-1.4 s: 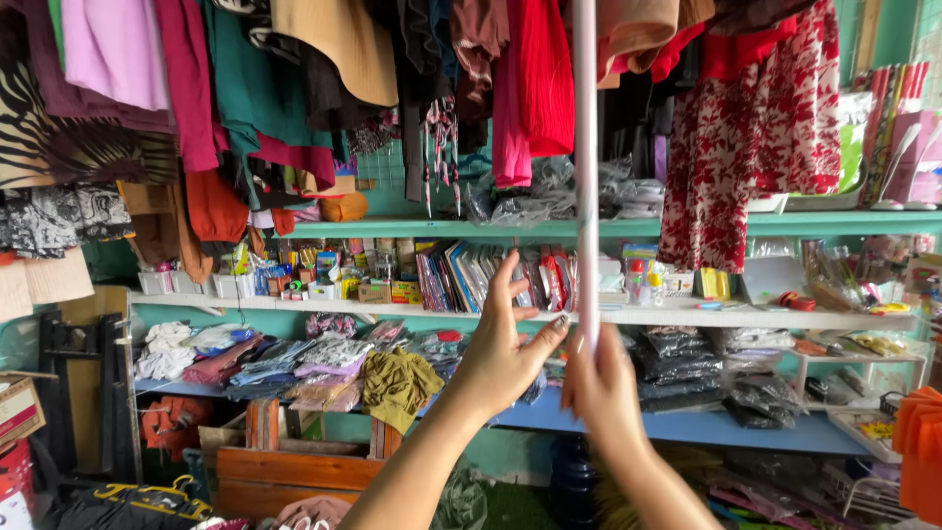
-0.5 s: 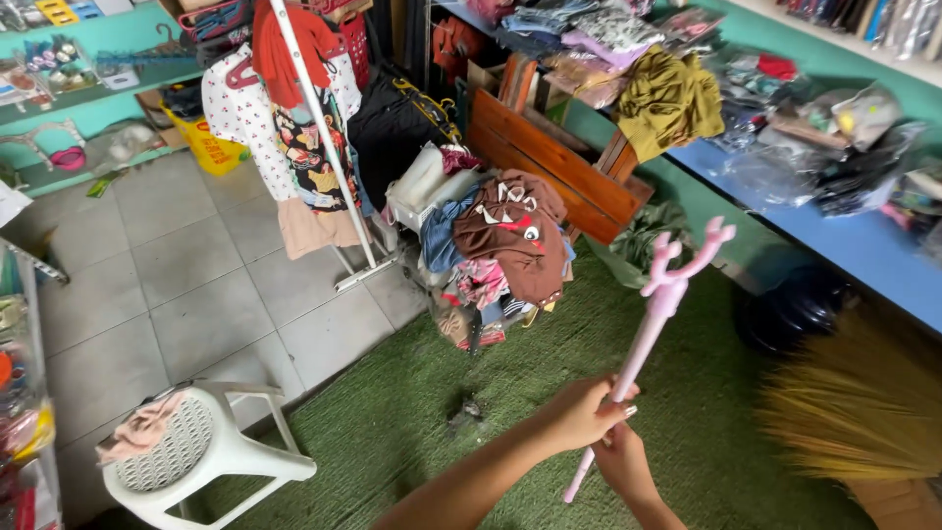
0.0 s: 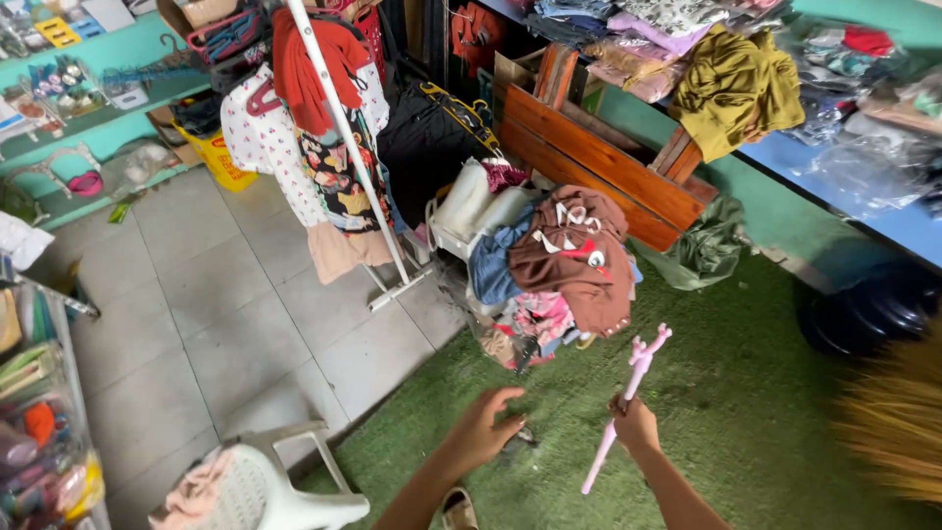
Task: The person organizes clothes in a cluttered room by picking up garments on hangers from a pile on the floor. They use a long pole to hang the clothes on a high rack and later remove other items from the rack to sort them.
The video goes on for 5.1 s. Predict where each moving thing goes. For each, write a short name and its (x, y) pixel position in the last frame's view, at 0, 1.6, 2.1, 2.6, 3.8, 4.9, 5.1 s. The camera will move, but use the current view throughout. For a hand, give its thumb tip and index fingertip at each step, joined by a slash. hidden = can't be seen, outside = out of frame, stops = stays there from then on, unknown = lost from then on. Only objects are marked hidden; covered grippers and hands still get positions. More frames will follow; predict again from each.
pink clothes pole with forked tip: (624, 405) hidden hidden hidden (609, 348) hidden hidden
dark ruched strap top on yellow hanger: (436, 150) (441, 165) (443, 157) (438, 149) (429, 141) (396, 5) (398, 1)
bunch of black, yellow and pink tops on hangers: hidden (396, 154) (396, 154) (460, 219) (428, 210) (388, 160) (387, 152)
left hand: (525, 424)/(522, 393) (462, 163)/(467, 143) (458, 172)/(470, 156) (442, 171)/(458, 154) (414, 151)/(420, 145) (380, 118)/(382, 111) (372, 108)/(379, 101)

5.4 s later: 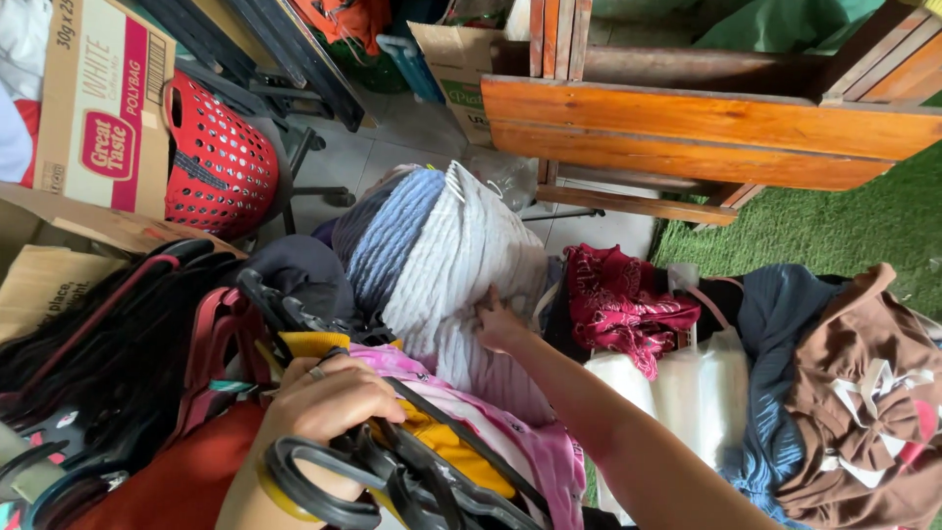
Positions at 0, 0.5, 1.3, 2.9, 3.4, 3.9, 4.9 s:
dark ruched strap top on yellow hanger: (331, 368) (337, 368) (498, 393) hidden hidden (440, 404) hidden
bunch of black, yellow and pink tops on hangers: (449, 442) (459, 433) (537, 369) hidden hidden (501, 414) hidden
white and blue knit tops on hangers: (453, 272) (453, 272) (453, 272) (504, 241) (510, 232) (461, 223) (485, 227)
left hand: (384, 453)/(386, 418) (399, 447)/(396, 424) (480, 324)/(484, 317) (492, 216)/(438, 173) (474, 205)/(460, 191) (361, 239)/(350, 218) (424, 266)/(424, 221)
right hand: (477, 330)/(476, 306) (451, 272)/(495, 246) (567, 396)/(545, 376) unknown

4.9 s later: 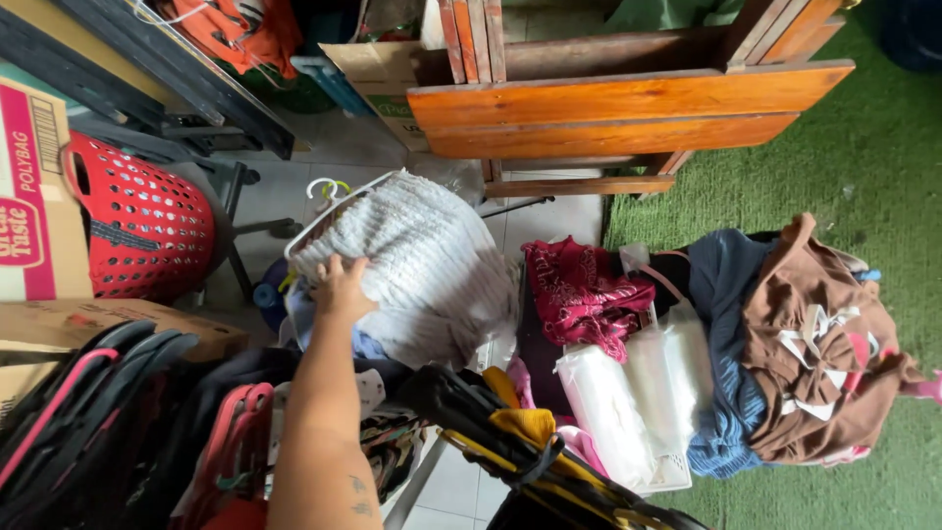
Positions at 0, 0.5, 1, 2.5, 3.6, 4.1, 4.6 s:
dark ruched strap top on yellow hanger: hidden hidden (709, 389) (719, 382) outside (642, 432) (713, 482)
bunch of black, yellow and pink tops on hangers: hidden hidden (692, 292) (685, 326) hidden outside (753, 475)
white and blue knit tops on hangers: (412, 272) (401, 276) (393, 266) (309, 297) (387, 327) stops
left hand: (375, 307)/(366, 262) (332, 314)/(339, 290) (331, 275)/(282, 284) (229, 331)/(205, 326) (574, 255)/(579, 237) (674, 261)/(662, 246) (739, 269)/(735, 258)

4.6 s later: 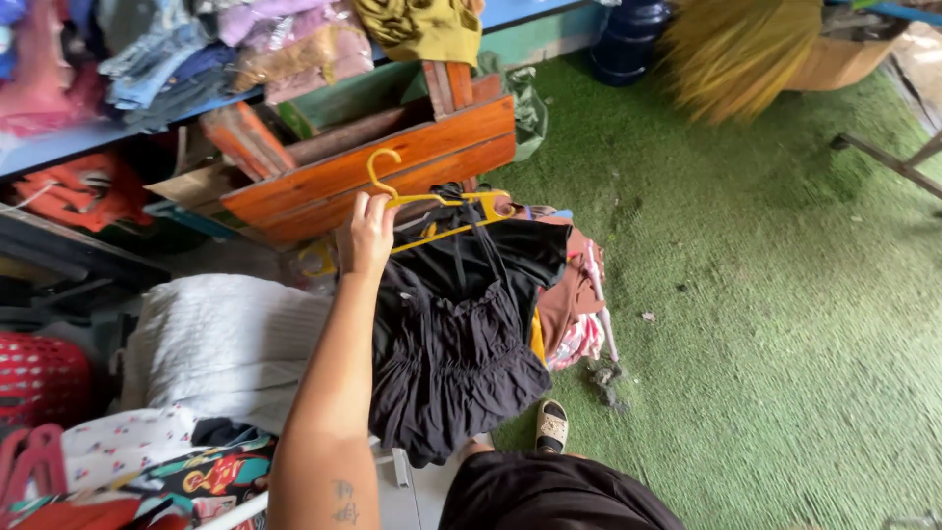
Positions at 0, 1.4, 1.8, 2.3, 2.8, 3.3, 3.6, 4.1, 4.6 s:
pink clothes pole with forked tip: (603, 305) (603, 305) (603, 305) (603, 305) (603, 305) (603, 305) (611, 317) (636, 323) (859, 396)
dark ruched strap top on yellow hanger: (453, 353) outside outside outside outside (295, 401) (304, 300) (349, 301) (514, 349)

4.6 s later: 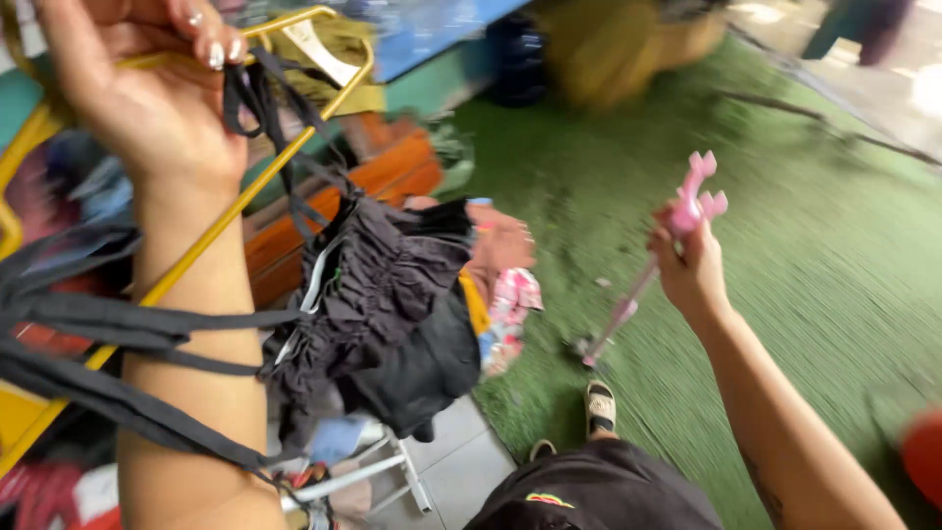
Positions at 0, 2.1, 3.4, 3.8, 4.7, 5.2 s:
dark ruched strap top on yellow hanger: (368, 302) outside outside outside outside outside
right hand: (658, 227)/(662, 211) outside unknown

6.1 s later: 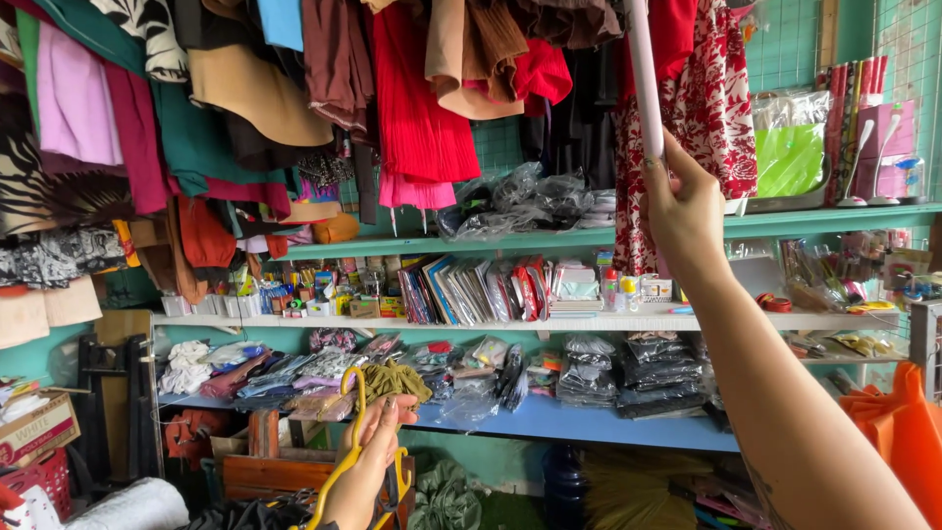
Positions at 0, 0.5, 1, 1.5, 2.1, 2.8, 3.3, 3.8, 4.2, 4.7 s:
pink clothes pole with forked tip: (648, 110) (643, 120) (633, 112) (695, 58) (676, 70) (680, 43) (692, 76) (612, 51) (629, 107) (596, 102)
dark ruched strap top on yellow hanger: (346, 471) (343, 480) (335, 483) (329, 479) (337, 476) (330, 483) (331, 491) (345, 490) (332, 493) (365, 497)
left hand: (392, 402)/(412, 401) (383, 412)/(405, 410) (376, 411)/(399, 411) (369, 416)/(391, 412) (379, 419)/(400, 415) (367, 427)/(388, 423) (365, 435)/(388, 430) (379, 438)/(399, 435) (370, 438)/(390, 436) (399, 448)/(419, 448)
right hand: (647, 160)/(654, 125) (641, 170)/(651, 128) (628, 162)/(641, 116) (688, 88)/(691, 52) (679, 111)/(682, 85) (679, 90)/(686, 61) (692, 126)/(697, 99) (615, 108)/(619, 82) (634, 164)/(642, 127) (605, 179)/(621, 132)

